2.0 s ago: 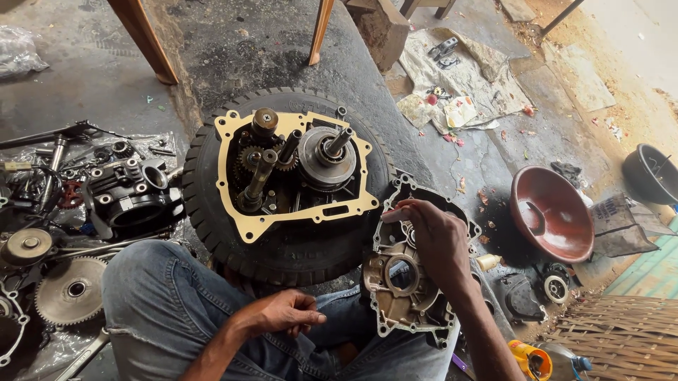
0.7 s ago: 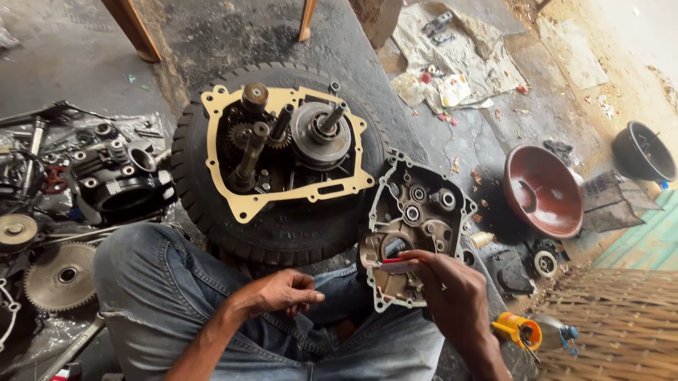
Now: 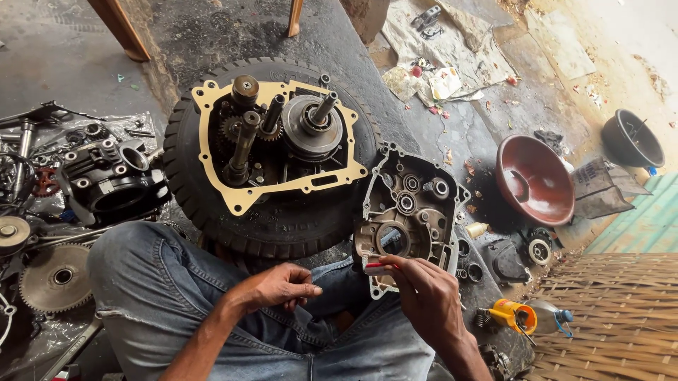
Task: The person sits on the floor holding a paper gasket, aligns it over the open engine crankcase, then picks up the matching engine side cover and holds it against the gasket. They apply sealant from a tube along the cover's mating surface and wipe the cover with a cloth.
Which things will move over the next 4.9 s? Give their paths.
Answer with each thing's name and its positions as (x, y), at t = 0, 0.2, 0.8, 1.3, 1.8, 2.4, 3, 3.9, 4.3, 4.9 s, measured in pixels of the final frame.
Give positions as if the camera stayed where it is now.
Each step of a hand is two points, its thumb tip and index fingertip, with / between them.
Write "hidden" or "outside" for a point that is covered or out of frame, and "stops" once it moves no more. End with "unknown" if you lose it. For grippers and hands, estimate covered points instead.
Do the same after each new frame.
red and white sealant tube: (381, 268) (386, 282) (391, 284) (405, 291) (423, 290) (439, 290) (451, 298) (464, 302) (463, 298) (447, 286)
right hand: (391, 268)/(386, 258) (396, 280)/(392, 271) (401, 287)/(396, 277) (415, 293)/(412, 284) (432, 291)/(431, 282) (447, 291)/(445, 283) (459, 300)/(460, 292) (483, 303)/(481, 293) (478, 298)/(475, 289) (457, 285)/(455, 279)

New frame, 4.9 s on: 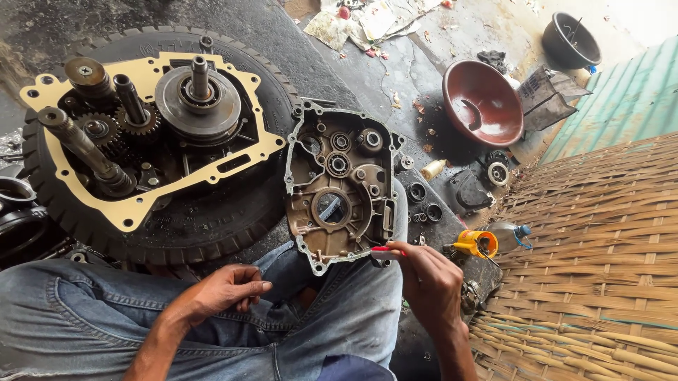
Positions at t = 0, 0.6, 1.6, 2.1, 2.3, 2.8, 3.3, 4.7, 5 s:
red and white sealant tube: (388, 253) (413, 228) (407, 194) (408, 186) (407, 176) (406, 152) (407, 142) (409, 135) (407, 131)
right hand: (398, 250)/(395, 244) (422, 225)/(421, 219) (417, 186)/(416, 182) (418, 179)/(418, 174) (417, 168)/(416, 164) (415, 142)/(415, 140) (417, 129)/(416, 130) (422, 128)/(421, 118) (416, 125)/(417, 116)

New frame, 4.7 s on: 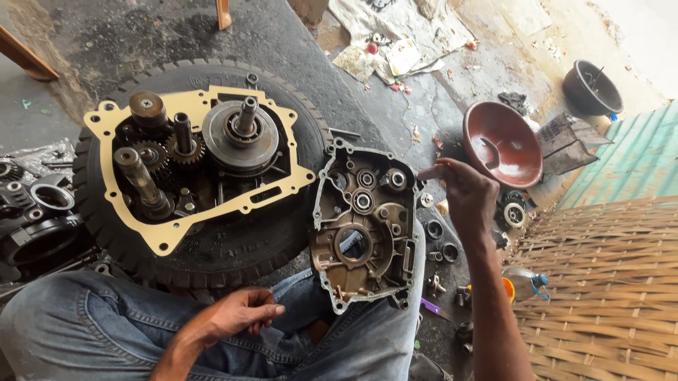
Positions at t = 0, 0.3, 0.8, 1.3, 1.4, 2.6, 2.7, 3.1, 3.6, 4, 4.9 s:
red and white sealant tube: (431, 173) (429, 168) (421, 157) (395, 146) (401, 151) (365, 142) (360, 144) (348, 130) (344, 144) (327, 135) (328, 153)
right hand: (444, 166)/(444, 156) (439, 163)/(440, 154) (429, 149)/(430, 141) (405, 138)/(403, 132) (409, 142)/(408, 135) (372, 132)/(370, 125) (369, 132)/(366, 124) (356, 121)/(352, 115) (355, 132)/(347, 126) (328, 124)/(323, 123) (335, 145)/(327, 136)

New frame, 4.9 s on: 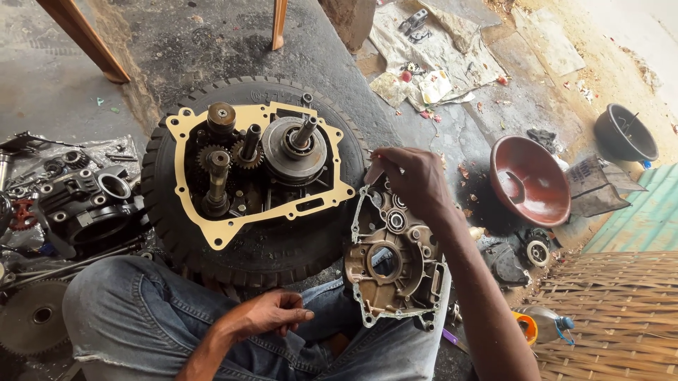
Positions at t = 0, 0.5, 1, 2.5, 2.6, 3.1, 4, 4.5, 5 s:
red and white sealant tube: (375, 170) (368, 205) (366, 244) (344, 319) (348, 338) (359, 334) (443, 343) stops
left hand: (311, 314)/(295, 324) (310, 322)/(299, 326) (305, 334)/(307, 328) (336, 318)/(344, 307) (338, 329)/(346, 319) (348, 318)/(353, 306) (336, 267)/(347, 276) (345, 277)/(356, 281) (344, 279)/(354, 278)
right hand: (382, 163)/(375, 155) (374, 198)/(369, 187) (378, 238)/(372, 229) (355, 329)/(335, 326) (356, 325)/(333, 346) (351, 336)/(356, 309) (427, 287)/(437, 264) (336, 255)/(359, 227) (347, 253)/(359, 204)

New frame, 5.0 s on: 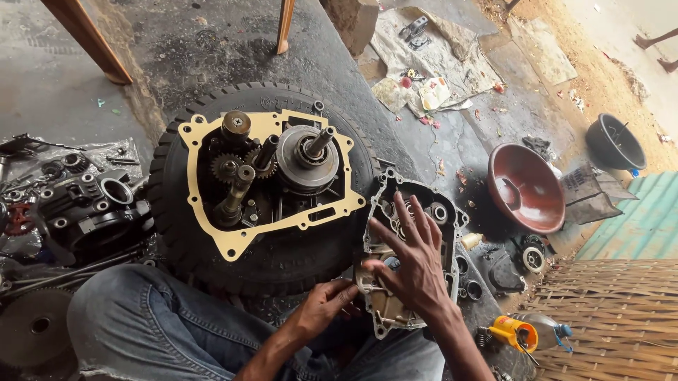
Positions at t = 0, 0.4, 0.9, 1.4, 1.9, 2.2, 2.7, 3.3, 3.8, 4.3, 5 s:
left hand: (355, 288)/(364, 287) (355, 289)/(363, 289) (355, 289)/(362, 291) (356, 292)/(362, 292) (356, 292)/(363, 294) (354, 294)/(361, 297) (344, 295)/(349, 297) (341, 294)/(349, 297) stops
right hand: (363, 264)/(374, 214) (382, 232)/(381, 194) (385, 222)/(384, 193) (379, 208)/(379, 183) (385, 221)/(391, 179) (379, 218)/(392, 169) (393, 222)/(405, 182) (407, 219)/(424, 185) (422, 222)/(442, 194) (440, 241)/(458, 215) (446, 246)/(456, 214)

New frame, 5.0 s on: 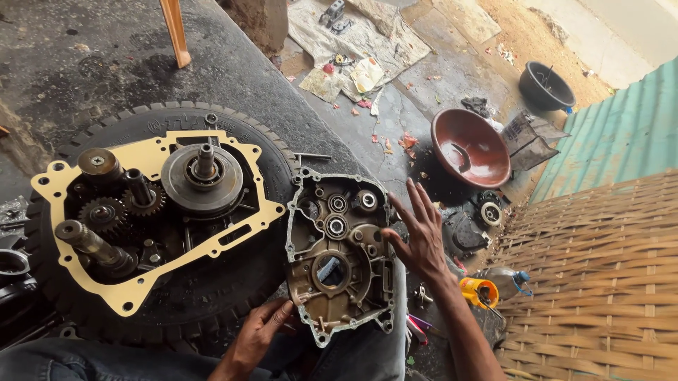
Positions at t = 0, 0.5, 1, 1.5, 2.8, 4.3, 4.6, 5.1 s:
right hand: (382, 229)/(389, 193) (380, 249)/(389, 209) (392, 298)/(396, 255) (403, 348)/(398, 292) (349, 363)/(376, 325) outside/(337, 330) outside/(326, 341) outside/(311, 324)

